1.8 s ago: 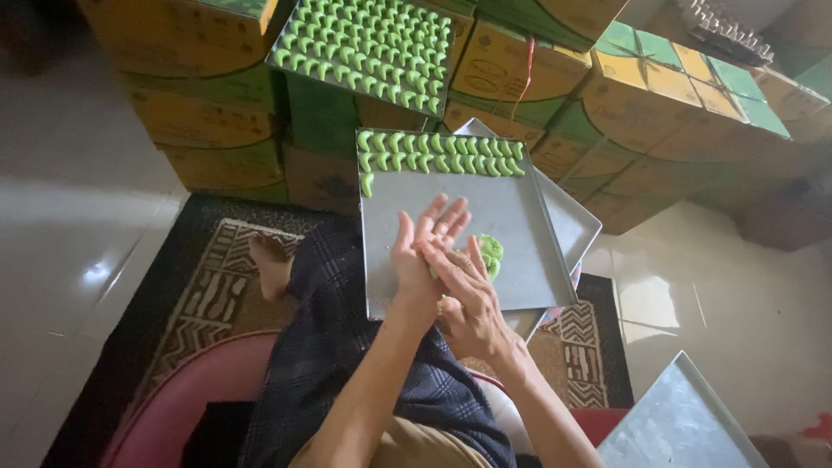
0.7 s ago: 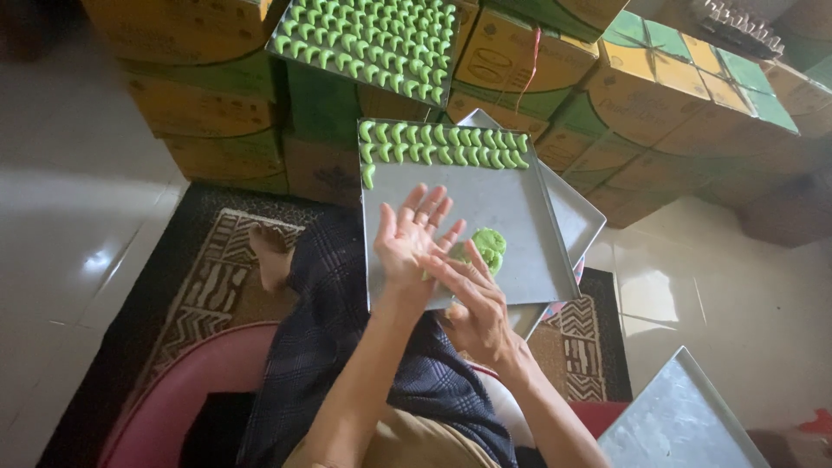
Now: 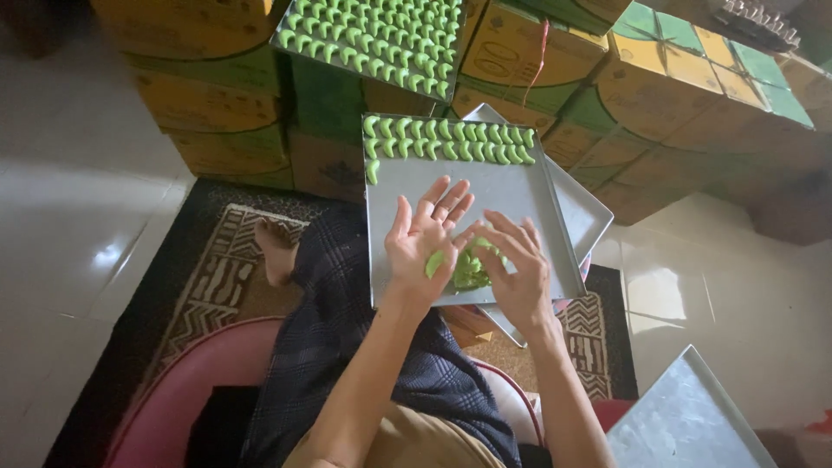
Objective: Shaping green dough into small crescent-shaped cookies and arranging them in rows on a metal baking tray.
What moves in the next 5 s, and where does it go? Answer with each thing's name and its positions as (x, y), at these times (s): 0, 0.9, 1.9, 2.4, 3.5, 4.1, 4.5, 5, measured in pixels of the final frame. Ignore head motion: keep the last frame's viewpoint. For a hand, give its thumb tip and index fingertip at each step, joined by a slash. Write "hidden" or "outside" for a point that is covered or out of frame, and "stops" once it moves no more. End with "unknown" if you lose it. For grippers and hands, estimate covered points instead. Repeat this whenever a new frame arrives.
metal baking tray partly filled with crescents: (465, 208) (465, 208) (465, 208) (465, 208) (463, 211) (465, 215) (476, 215) (484, 215)
lump of green dough: (472, 265) (472, 265) (472, 265) (472, 265) (472, 265) (472, 265) (472, 265) (512, 265)
small green dough crescent: (434, 263) (453, 236) (395, 174) (389, 174) (395, 166) stops
left hand: (397, 197)/(441, 177) (439, 222)/(451, 228) (424, 232)/(427, 213) (431, 239)/(440, 223) (437, 242)/(445, 229) (436, 231)/(443, 220) (437, 229)/(456, 213) (457, 247)/(468, 227)
right hand: (474, 249)/(474, 226) (455, 241)/(456, 226) (390, 165)/(386, 154) (383, 164)/(378, 161) (530, 182)/(536, 164) (572, 226)/(563, 200) (568, 233)/(562, 209) (468, 269)/(463, 266)

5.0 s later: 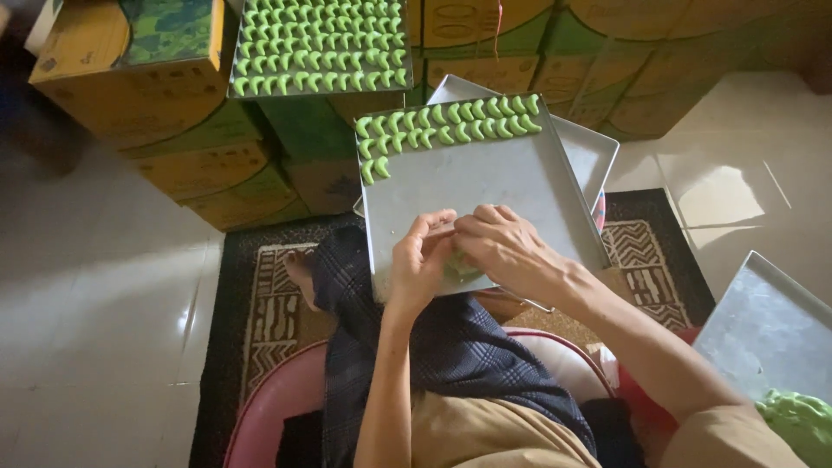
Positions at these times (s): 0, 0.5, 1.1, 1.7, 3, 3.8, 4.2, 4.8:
lump of green dough: (464, 263) (470, 255) (474, 253) (498, 231) stops
small green dough crescent: hidden hidden hidden (471, 211) (490, 220) hidden hidden hidden
left hand: (449, 238)/(453, 214) (450, 248)/(455, 213) (452, 246)/(456, 219) (466, 224)/(470, 207) (451, 216)/(471, 224) (399, 176)/(435, 147) (374, 193)/(420, 151) (371, 201)/(417, 156)
right hand: (467, 255)/(462, 253) (476, 233)/(460, 235) (469, 241)/(462, 229) (474, 213)/(476, 198) (454, 221)/(451, 212) (444, 256)/(440, 216) (470, 288)/(434, 236) (467, 294)/(434, 237)

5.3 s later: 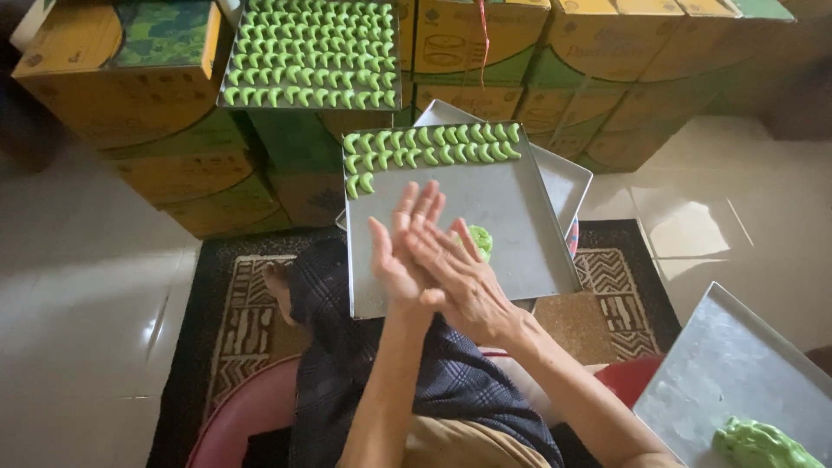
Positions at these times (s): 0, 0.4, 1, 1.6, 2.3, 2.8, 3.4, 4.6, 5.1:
left hand: (365, 218)/(411, 179) (354, 223)/(399, 181) (360, 226)/(407, 189) (345, 229)/(390, 190) (357, 230)/(402, 192) (333, 227)/(377, 190) (350, 229)/(395, 194) (406, 238)/(417, 234) (402, 238)/(412, 231)
right hand: (418, 308)/(404, 235) (436, 314)/(405, 248) (427, 324)/(401, 255) (431, 336)/(398, 271) (427, 329)/(394, 265) (430, 346)/(396, 284) (424, 338)/(390, 268) (415, 258)/(411, 233) (411, 238)/(407, 225)

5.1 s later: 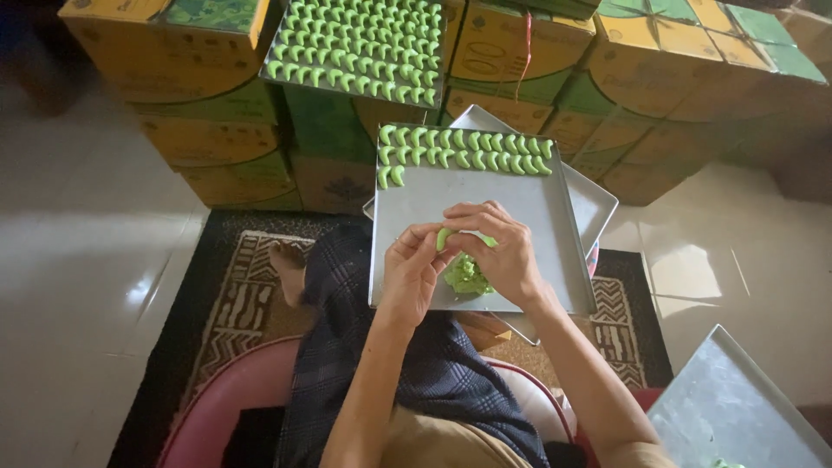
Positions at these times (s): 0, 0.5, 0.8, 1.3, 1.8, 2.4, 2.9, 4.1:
lump of green dough: (469, 273) (469, 273) (469, 273) (469, 273) (469, 273) (485, 264) (483, 263) (492, 261)
small green dough crescent: (445, 237) (423, 177) (415, 174) stops
left hand: (433, 234)/(443, 229) (402, 228)/(410, 219) (393, 229)/(403, 217) (397, 231)/(404, 220) (410, 232)/(417, 220) (464, 258)/(468, 238) (467, 263)/(471, 244) (467, 250)/(478, 236)
right hand: (448, 234)/(446, 221) (426, 176)/(426, 167) (417, 170)/(413, 163) (419, 170)/(415, 159) (493, 238)/(488, 225) (485, 279)/(487, 245) (489, 251)/(486, 246) (533, 235)/(530, 229)

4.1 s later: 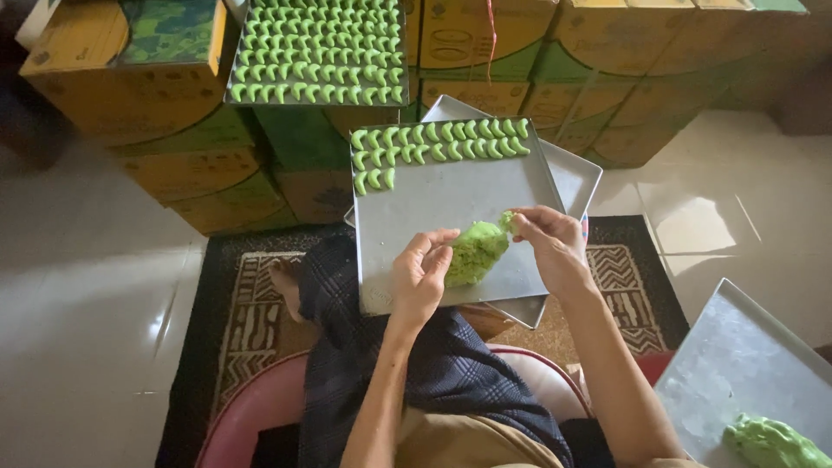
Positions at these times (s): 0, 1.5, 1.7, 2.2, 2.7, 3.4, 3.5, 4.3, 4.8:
small green dough crescent: (508, 222) (439, 236) (439, 235) (431, 240) hidden hidden hidden hidden hidden
left hand: (448, 246)/(457, 230) (436, 242)/(445, 222) (436, 241)/(437, 219) (399, 233)/(425, 203) (346, 220)/(398, 179) (335, 226)/(381, 183) (334, 231)/(374, 188) (354, 228)/(400, 188) (344, 228)/(387, 187)
right hand: (514, 220)/(511, 214) (446, 235)/(439, 227) (436, 241)/(437, 218) (440, 237)/(438, 231) (412, 306)/(395, 256) (422, 328)/(398, 267) (423, 333)/(398, 272) (421, 324)/(397, 260) (425, 336)/(401, 272)

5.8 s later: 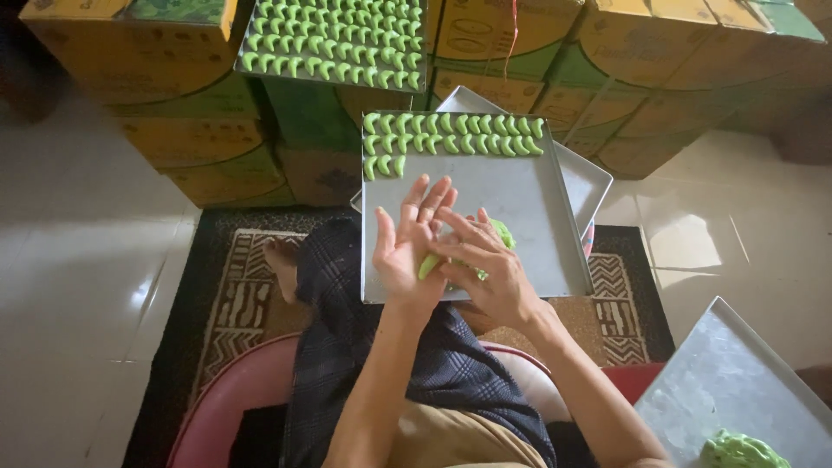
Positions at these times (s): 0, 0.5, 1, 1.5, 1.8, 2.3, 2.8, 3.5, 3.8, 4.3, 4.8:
small green dough crescent: (429, 265) (437, 224) (429, 218) (424, 161) (413, 163) (417, 160) (417, 160) (417, 160) (417, 160) hidden hidden
left hand: (374, 209)/(422, 177) (418, 213)/(443, 218) (418, 215)/(430, 223) (400, 229)/(411, 215) (400, 229)/(409, 216) (404, 228)/(412, 218) (413, 227)/(416, 216) (419, 230)/(422, 221) stops
right hand: (436, 269)/(428, 241) (445, 222)/(442, 210) (434, 212)/(428, 202) (426, 154)/(426, 147) (414, 155)/(414, 150) (437, 145)/(435, 134) (486, 236)/(480, 227) (485, 233)/(482, 229) (490, 223)/(483, 221) (402, 175)/(423, 171) (406, 178)/(425, 175)

